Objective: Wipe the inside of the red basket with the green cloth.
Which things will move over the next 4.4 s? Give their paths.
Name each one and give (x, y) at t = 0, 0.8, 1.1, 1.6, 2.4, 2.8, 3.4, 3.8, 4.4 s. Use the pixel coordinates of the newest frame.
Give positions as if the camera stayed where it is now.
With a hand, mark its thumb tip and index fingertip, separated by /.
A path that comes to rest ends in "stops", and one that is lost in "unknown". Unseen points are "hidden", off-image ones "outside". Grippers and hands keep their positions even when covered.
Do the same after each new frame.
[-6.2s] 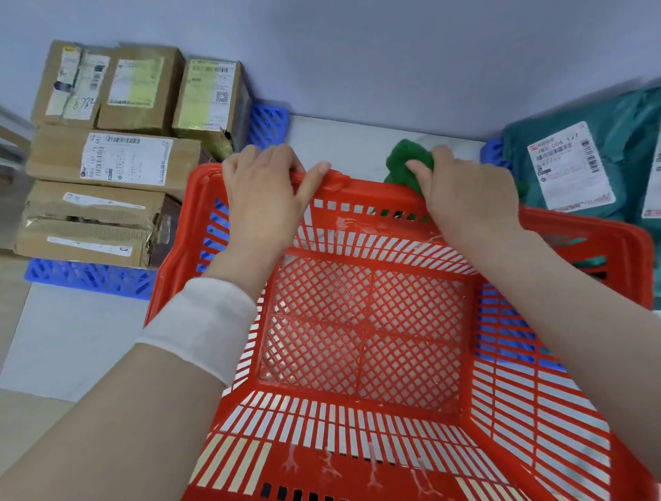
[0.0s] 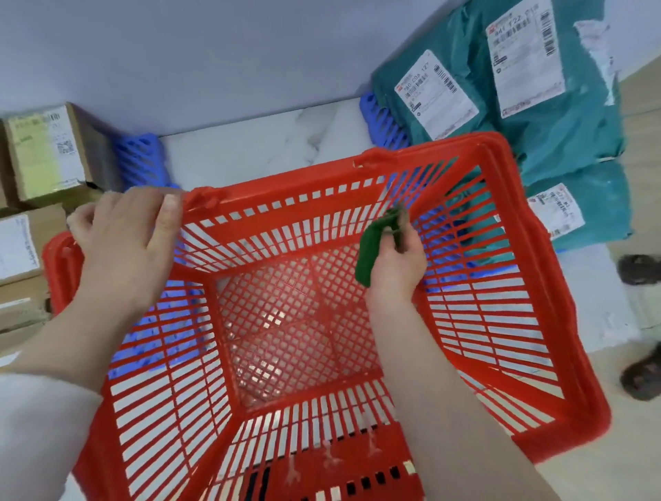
green cloth: (375, 246) (323, 267) (319, 279) (313, 305) (324, 336) (321, 266) (217, 245) (198, 237) (194, 232)
red plastic basket: (322, 325) (322, 322) (322, 322) (322, 322) (322, 322) (322, 322) (322, 322) (299, 334) (314, 324)
left hand: (170, 194)/(181, 196) (265, 259)/(211, 205) (282, 346)/(239, 295) (286, 349)/(241, 297) (286, 351)/(243, 297) (288, 350)/(242, 296) (239, 318)/(232, 311) (99, 212)/(117, 200) (92, 222)/(117, 209)
right hand: (385, 229)/(391, 207) (334, 287)/(320, 265) (336, 302)/(314, 275) (349, 314)/(302, 313) (361, 347)/(322, 355) (354, 281)/(314, 264) (253, 251)/(214, 224) (204, 258)/(168, 255) (204, 250)/(166, 248)

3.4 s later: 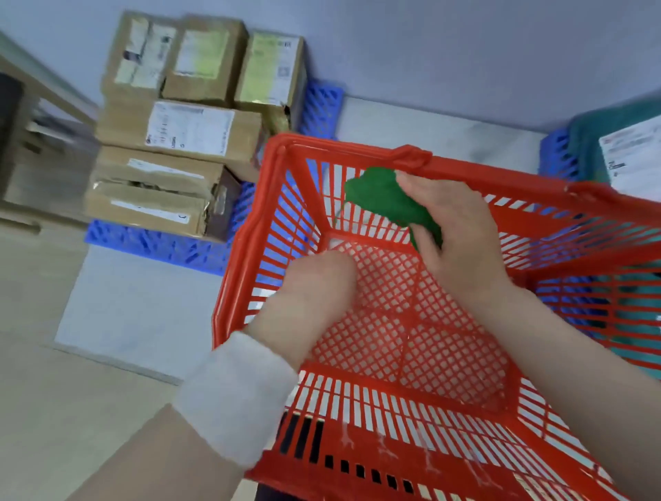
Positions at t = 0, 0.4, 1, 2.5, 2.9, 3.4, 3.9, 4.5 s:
green cloth: (390, 200) (361, 188) (364, 182) (467, 289) (445, 334) (420, 312) (439, 308) (480, 296)
red plastic basket: (423, 325) (403, 317) (412, 317) stops
left hand: (358, 275)/(349, 266) (322, 127)/(329, 125) (310, 133)/(327, 132) (404, 210)/(402, 170) (467, 326)/(460, 299) (392, 283)/(388, 265) (368, 301)/(360, 252) (367, 302)/(361, 253)
right hand: (416, 222)/(401, 181) (355, 209)/(329, 191) (361, 201)/(336, 184) (504, 251)/(459, 264) (484, 273)/(420, 310) (443, 302)/(472, 288) (412, 312)/(407, 280) (456, 283)/(501, 274)

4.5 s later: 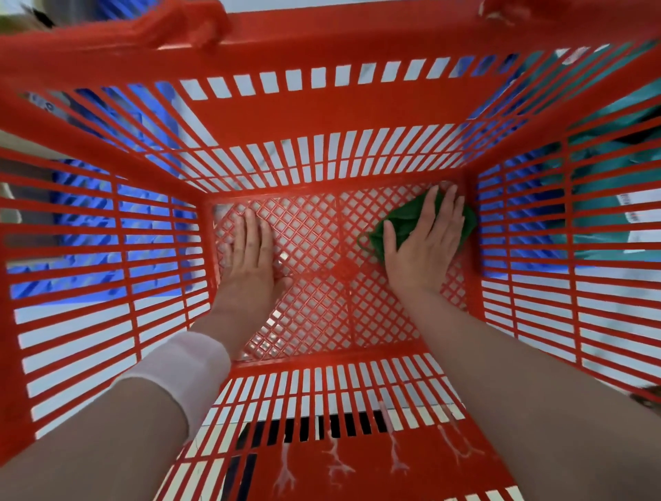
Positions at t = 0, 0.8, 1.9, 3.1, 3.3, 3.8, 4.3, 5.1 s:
green cloth: (418, 225) (361, 263) (318, 383) hidden hidden hidden (418, 421) (354, 436)
left hand: (289, 273)/(261, 216) (288, 273)/(261, 217) outside/(215, 496) outside outside unknown
right hand: (387, 219)/(437, 191) (361, 295)/(323, 266) (293, 376)/(285, 360) unknown

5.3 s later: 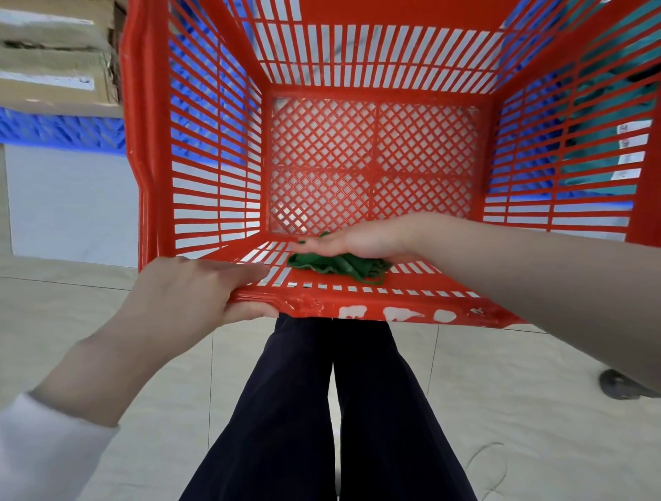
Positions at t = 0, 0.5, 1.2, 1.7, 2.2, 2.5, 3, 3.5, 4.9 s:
green cloth: (339, 263) (390, 258) (315, 263) (301, 256) (444, 272) (346, 274) (462, 273) (429, 261) (546, 232)
red plastic basket: (376, 163) (377, 162) (377, 162) (377, 162) (380, 157) (381, 156) (384, 149) (383, 148) (383, 137)
left hand: (279, 300)/(255, 270) (283, 304)/(258, 270) (280, 308)/(264, 271) (283, 298)/(262, 243) (281, 303)/(259, 249) (282, 304)/(258, 257) (282, 304)/(257, 261) (281, 307)/(258, 258) (278, 314)/(276, 255)
right hand: (291, 252)/(293, 248) (385, 265)/(365, 253) (297, 258)/(279, 254) (268, 245)/(267, 242) (414, 260)/(409, 271) (335, 266)/(327, 259) (437, 267)/(430, 262) (406, 254)/(401, 245) (591, 192)/(556, 184)

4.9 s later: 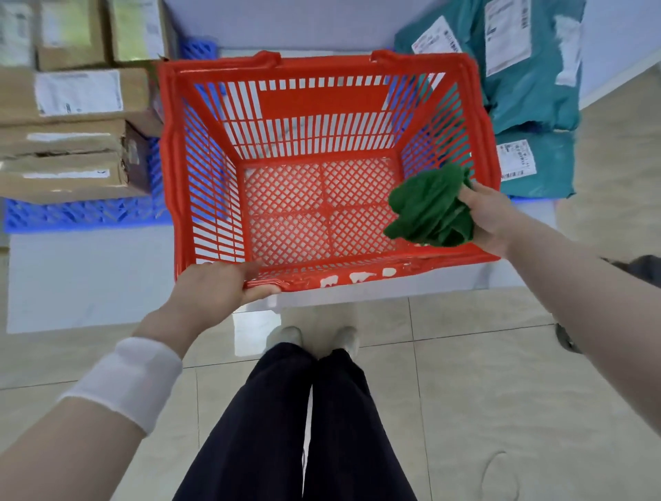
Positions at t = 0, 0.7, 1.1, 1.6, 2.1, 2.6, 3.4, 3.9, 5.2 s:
green cloth: (432, 209) (409, 239) (380, 278) (368, 280) (372, 267) (353, 270) (326, 276) (319, 287) (304, 272)
red plastic basket: (326, 181) (338, 183) (339, 186) (335, 195) (336, 194) (333, 198) (327, 204) (331, 208) (331, 207)
left hand: (277, 289)/(266, 263) (287, 288)/(273, 276) (282, 283)/(274, 270) (285, 281)/(273, 267) (286, 280)/(273, 265) (286, 282)/(271, 265) (275, 275)/(266, 267) (277, 273)/(266, 269) (276, 276)/(265, 262)
right hand: (443, 181)/(427, 181) (420, 248)/(397, 226) (376, 297)/(368, 246) (350, 279)/(374, 260) (365, 247)/(364, 251) (327, 288)/(355, 259) (312, 289)/(319, 245) (303, 279)/(326, 264) (303, 256)/(289, 231)

